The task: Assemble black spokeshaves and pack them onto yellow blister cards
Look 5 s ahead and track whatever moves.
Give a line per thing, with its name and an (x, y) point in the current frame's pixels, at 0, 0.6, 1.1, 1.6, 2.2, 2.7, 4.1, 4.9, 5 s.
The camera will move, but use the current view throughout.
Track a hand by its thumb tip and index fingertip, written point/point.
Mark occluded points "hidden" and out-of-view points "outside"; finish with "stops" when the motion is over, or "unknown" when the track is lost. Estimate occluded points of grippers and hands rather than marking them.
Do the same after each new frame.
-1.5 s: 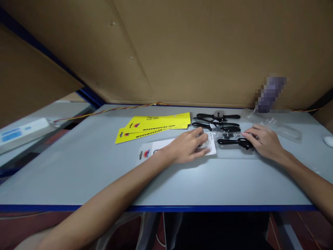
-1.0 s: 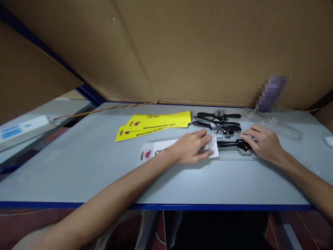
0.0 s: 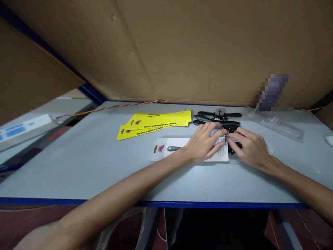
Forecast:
yellow blister card with white back: (189, 150) (206, 145) (205, 148) (208, 143) (221, 143) (225, 138) (176, 108) (168, 109) (168, 109)
black spokeshave: (234, 147) (244, 148) (248, 141) (252, 141) hidden hidden (174, 105) (168, 105) (168, 105)
clear plastic blister shell: (236, 157) (246, 155) (251, 139) (254, 147) (221, 143) (225, 138) (176, 105) (168, 105) (168, 105)
left hand: (222, 143)/(225, 133) (204, 117)/(205, 117) (173, 128)/(175, 125) (161, 123)/(169, 121) (182, 123)/(188, 122) (195, 142)/(201, 132) (172, 109)/(175, 99) (214, 144)/(217, 143) (213, 141)/(219, 137)
right hand: (230, 138)/(228, 139) (240, 166)/(234, 135) (259, 135)/(255, 133) (260, 147)/(258, 138) (246, 144)/(245, 138) (257, 139)/(248, 133) (258, 127)/(257, 118) (229, 130)/(225, 131) (230, 132)/(225, 133)

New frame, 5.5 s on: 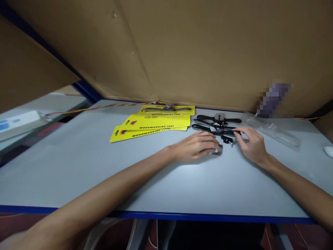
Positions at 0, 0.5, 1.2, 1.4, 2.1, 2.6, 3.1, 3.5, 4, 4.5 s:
black spokeshave: (215, 130) (217, 132) (213, 132) (210, 129) (218, 158) (218, 158) (217, 158) (215, 153) (219, 152) (220, 151)
slotted steel blade: (217, 149) (216, 150) (216, 148) (218, 139) (219, 139) (219, 139) (219, 139) (219, 139) (219, 139) hidden
slotted steel blade: hidden hidden hidden hidden (206, 135) (207, 138) (205, 138) (206, 130) (216, 145) (218, 145)
left hand: (213, 150)/(221, 152) (209, 141)/(215, 134) (206, 137)/(207, 132) (205, 132)/(204, 131) (204, 133)/(199, 137) (207, 141)/(209, 134) (209, 145)/(204, 137) (216, 138)/(210, 139) (218, 153)/(218, 138) (214, 154)/(219, 140)
right hand: (237, 132)/(232, 133) (232, 146)/(221, 148) (226, 154)/(216, 152) (229, 146)/(221, 137) (239, 143)/(239, 146) (237, 151)/(236, 154) (236, 154)/(231, 152) (231, 154)/(231, 154) (228, 157)/(228, 149) (234, 145)/(224, 144)

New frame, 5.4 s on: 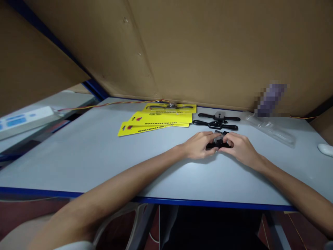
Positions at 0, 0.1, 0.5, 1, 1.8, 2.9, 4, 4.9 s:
small silver thumb screw: hidden hidden (236, 136) (235, 139) (231, 136) (230, 136) (221, 143) (219, 142)
right hand: (220, 147)/(225, 146) (219, 148)/(225, 146) (235, 137)/(233, 136) (233, 141)/(234, 144) (233, 138)/(229, 136) (231, 137)/(230, 139) (222, 147)/(224, 150) (222, 148)/(219, 147)

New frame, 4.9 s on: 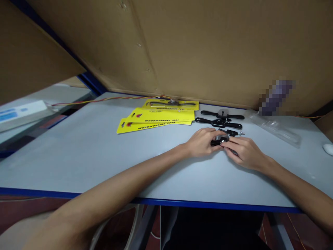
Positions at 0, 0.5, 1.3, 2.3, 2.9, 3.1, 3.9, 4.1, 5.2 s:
left hand: (221, 147)/(225, 135) (221, 147)/(224, 135) (221, 147)/(224, 135) (220, 146)/(223, 134) (220, 145)/(220, 138) (220, 146)/(221, 134) (216, 143)/(218, 138) stops
right hand: (226, 147)/(222, 146) (227, 143)/(223, 140) (225, 145)/(219, 143) (224, 146)/(220, 146) (225, 145)/(218, 142) (225, 145)/(223, 141) (232, 144)/(220, 138) (231, 141)/(220, 140) (224, 145)/(224, 147)

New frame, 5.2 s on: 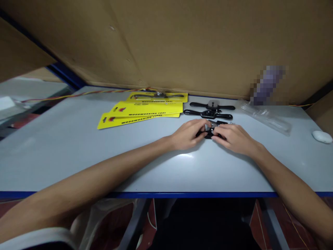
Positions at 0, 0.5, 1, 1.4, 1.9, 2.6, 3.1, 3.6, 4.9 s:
black spokeshave: (209, 135) (211, 135) (207, 133) (207, 134) (209, 135) (211, 137) (213, 133) (242, 106) (227, 136)
clear plastic blister shell: hidden hidden hidden hidden hidden (244, 97) (210, 135) (227, 100) (230, 141)
yellow blister card with white back: (147, 108) (147, 108) (147, 108) (147, 108) (147, 108) (147, 108) (147, 108) (147, 108) (167, 122)
left hand: (205, 133)/(209, 130) (205, 133)/(210, 127) (208, 137)/(211, 129) (208, 136)/(214, 126) (208, 139)/(212, 128) (193, 139)/(190, 130) (194, 137)/(185, 137) (162, 97)/(160, 88) (195, 122)/(191, 116)
right hand: (214, 136)/(215, 139) (220, 134)/(213, 132) (212, 131)/(213, 131) (213, 130)/(214, 131) (213, 133)/(212, 139) (249, 109)/(252, 101) (216, 142)/(211, 116) (233, 117)/(233, 113) (230, 130)/(226, 133)

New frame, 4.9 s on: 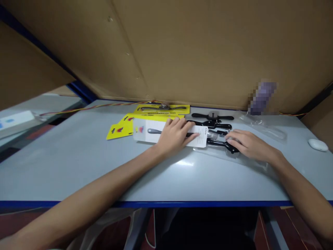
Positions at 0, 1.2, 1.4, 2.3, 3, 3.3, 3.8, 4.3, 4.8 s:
black spokeshave: (227, 144) (219, 148) (216, 149) (216, 150) hidden hidden hidden (164, 104) (170, 112)
clear plastic blister shell: (230, 150) (225, 156) (221, 157) (226, 156) (205, 141) (206, 139) (202, 133) (164, 102) (170, 111)
yellow blister card with white back: (171, 133) (176, 145) (174, 146) (168, 145) (204, 141) (205, 139) (202, 133) (166, 106) (172, 115)
left hand: (197, 132)/(193, 126) (209, 143)/(206, 134) (208, 141)/(207, 134) (164, 125)/(146, 134) (182, 119)/(184, 118) (185, 137)/(189, 131) (182, 136)/(186, 129) (148, 108)/(151, 101) (167, 122)/(168, 121)
right hand: (229, 139)/(226, 142) (216, 140)/(215, 141) (212, 141)/(211, 138) (234, 152)/(242, 149) (225, 140)/(226, 137) (226, 140)/(227, 136) (228, 134)/(225, 129) (231, 134)/(225, 127) (232, 130)/(238, 131)

